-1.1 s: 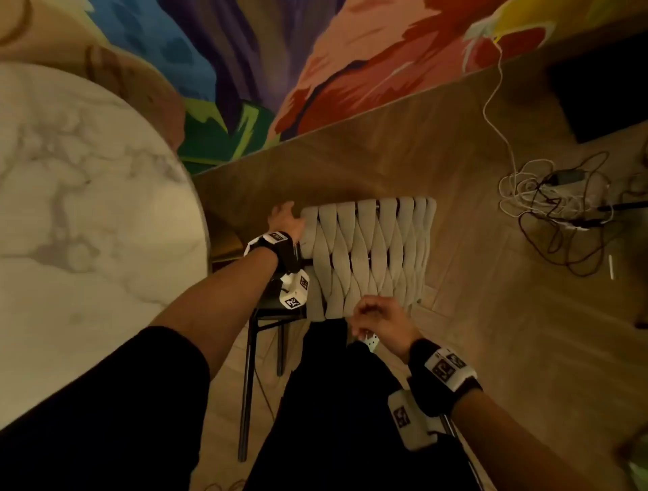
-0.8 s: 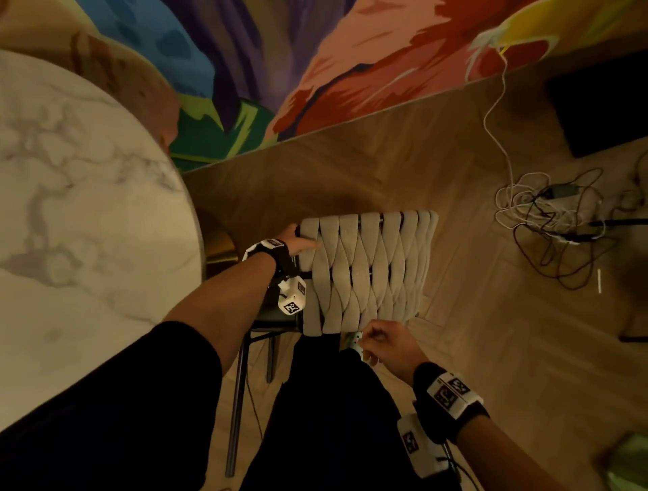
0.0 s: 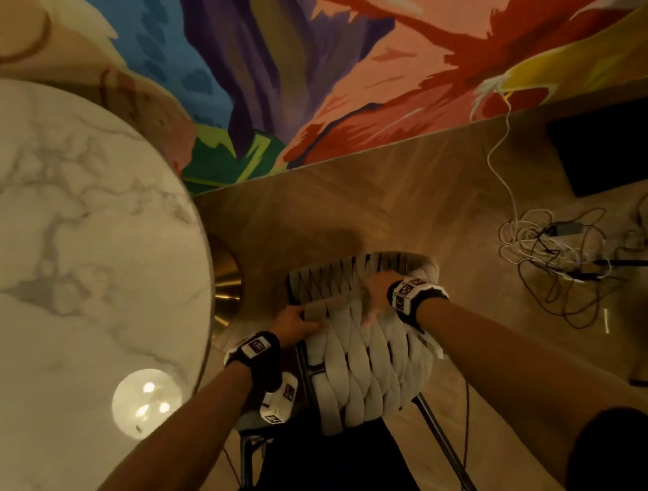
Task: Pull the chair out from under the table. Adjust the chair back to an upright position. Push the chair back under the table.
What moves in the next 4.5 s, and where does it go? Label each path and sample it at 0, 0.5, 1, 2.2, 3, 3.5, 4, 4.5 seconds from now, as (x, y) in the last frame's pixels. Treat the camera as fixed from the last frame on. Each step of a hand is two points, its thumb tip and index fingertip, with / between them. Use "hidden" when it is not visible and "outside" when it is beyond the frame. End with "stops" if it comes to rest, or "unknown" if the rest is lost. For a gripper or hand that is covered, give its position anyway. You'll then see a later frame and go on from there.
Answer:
chair with grey woven backrest: (349, 349) (378, 275) (398, 269) (456, 407) (409, 310) (358, 248) (348, 248) (336, 266)
left hand: (322, 327)/(321, 320) (279, 238)/(289, 254) (308, 368)/(313, 379) (348, 490)/outside (339, 422)/(340, 434) (320, 369)/(315, 346) (316, 364)/(314, 349) (295, 384)/(296, 363)
right hand: (356, 327)/(365, 294) (384, 310)/(393, 285) (409, 386)/(402, 364) (536, 440)/(534, 444) (484, 327)/(489, 324) (442, 274)/(459, 259) (440, 290)/(446, 262) (440, 294)/(436, 279)

